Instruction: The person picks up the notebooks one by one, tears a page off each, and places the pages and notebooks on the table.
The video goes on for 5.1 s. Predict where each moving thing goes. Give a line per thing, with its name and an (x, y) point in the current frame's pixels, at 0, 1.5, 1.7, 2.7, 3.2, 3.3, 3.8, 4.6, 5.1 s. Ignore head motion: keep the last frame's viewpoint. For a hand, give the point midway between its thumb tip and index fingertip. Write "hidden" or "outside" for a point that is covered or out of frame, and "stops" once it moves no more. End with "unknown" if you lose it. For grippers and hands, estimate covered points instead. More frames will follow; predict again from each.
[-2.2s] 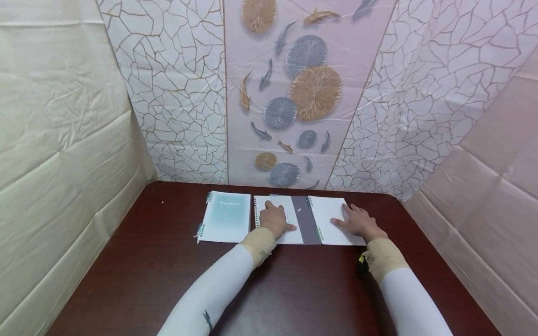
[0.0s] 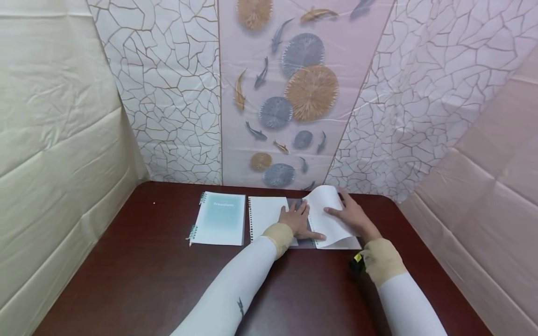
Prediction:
white perforated page: (330, 216) (332, 219) (332, 220) (334, 219) (335, 215) (336, 218) (337, 219) (361, 210) (376, 219)
right hand: (338, 197) (345, 208) (345, 209) (349, 207) (354, 207) (357, 206) (360, 208) (378, 204) (391, 213)

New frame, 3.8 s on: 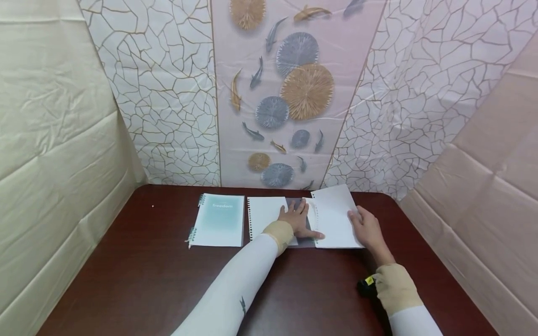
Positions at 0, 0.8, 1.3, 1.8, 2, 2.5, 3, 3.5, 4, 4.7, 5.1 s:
white perforated page: (336, 217) (360, 208) (375, 217) (376, 226) (376, 226) (372, 228) (377, 226) stops
left hand: (320, 217) (320, 218) (319, 218) (319, 218) (318, 218) (319, 219) (319, 217) (299, 203) (274, 199) (275, 200) (278, 187)
right hand: (359, 207) (377, 202) (390, 210) (391, 218) (393, 219) (388, 210) (333, 218) (332, 224) stops

